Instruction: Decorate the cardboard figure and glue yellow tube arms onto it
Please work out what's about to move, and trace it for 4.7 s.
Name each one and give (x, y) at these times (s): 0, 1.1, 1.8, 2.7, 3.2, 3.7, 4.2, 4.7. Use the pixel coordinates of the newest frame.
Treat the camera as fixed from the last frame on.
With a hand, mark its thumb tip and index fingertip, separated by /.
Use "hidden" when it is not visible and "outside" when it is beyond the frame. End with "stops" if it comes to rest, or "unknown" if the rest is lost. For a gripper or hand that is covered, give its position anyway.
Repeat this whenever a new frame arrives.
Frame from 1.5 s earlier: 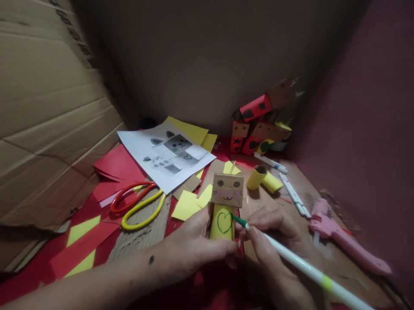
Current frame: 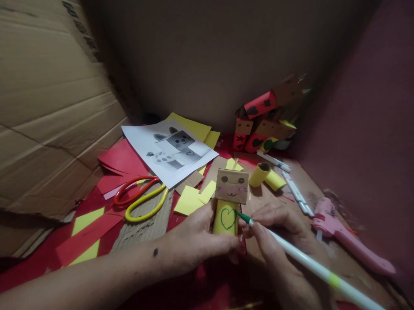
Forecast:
white marker with green tip: (304, 260) (304, 259) (302, 261) (299, 261) (298, 262) (296, 262) (302, 261) (299, 263)
left hand: (250, 247)/(247, 225) (249, 246)/(245, 228) (250, 248)/(245, 222) (245, 250)/(243, 219) (244, 254)/(242, 220) (245, 251)/(242, 217) (246, 251)/(243, 221) (243, 255)/(242, 220)
right hand: (254, 221)/(255, 229) (256, 224)/(257, 233) (254, 222)/(255, 230) (251, 225)/(252, 234) (251, 225)/(251, 234) (246, 228)/(247, 238) (251, 222)/(253, 233) (248, 226)/(251, 240)

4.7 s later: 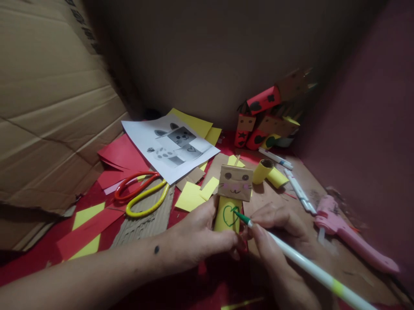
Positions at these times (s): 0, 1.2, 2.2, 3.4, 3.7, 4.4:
white marker with green tip: (304, 260) (308, 260) (310, 261) (312, 263) (309, 260) (307, 259)
left hand: (245, 251)/(244, 217) (254, 246)/(247, 221) (253, 242)/(248, 222) (253, 240)/(246, 217) (253, 239)/(247, 217) (253, 247)/(247, 221)
right hand: (251, 223)/(254, 236) (257, 217)/(257, 229) (257, 218)/(260, 230) (258, 224)/(262, 237) (256, 218)/(260, 230) (255, 220)/(256, 231)

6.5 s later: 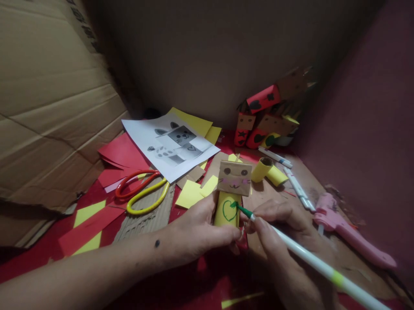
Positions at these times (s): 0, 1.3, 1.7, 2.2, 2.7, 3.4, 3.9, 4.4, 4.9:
right hand: (255, 214)/(257, 226) (257, 215)/(258, 225) (249, 223)/(252, 235) (256, 218)/(258, 228) (255, 218)/(256, 226) (256, 220)/(256, 229) (256, 219)/(257, 230) (259, 222)/(261, 233) (255, 222)/(256, 233)

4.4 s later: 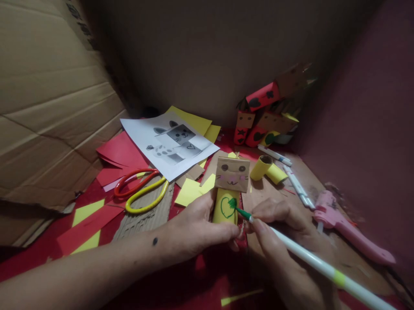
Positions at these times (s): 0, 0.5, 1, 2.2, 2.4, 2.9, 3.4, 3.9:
left hand: (250, 234)/(243, 212) (249, 234)/(244, 208) (249, 241)/(243, 210) (248, 236)/(244, 212) (248, 239)/(243, 209) stops
right hand: (257, 219)/(260, 230) (254, 219)/(254, 231) (256, 220)/(255, 229) (254, 221)/(254, 232) (252, 220)/(251, 232) (253, 223)/(252, 233) (253, 223)/(252, 236) (252, 222)/(252, 237)

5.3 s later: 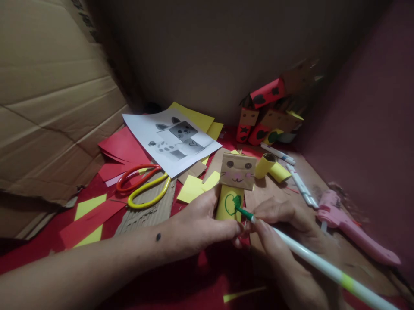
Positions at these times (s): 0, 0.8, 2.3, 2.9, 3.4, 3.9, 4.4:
right hand: (260, 220)/(261, 231) (256, 218)/(257, 228) (257, 217)/(259, 226) (256, 218)/(258, 226) (254, 221)/(254, 231) (252, 221)/(253, 230) (257, 217)/(258, 223)

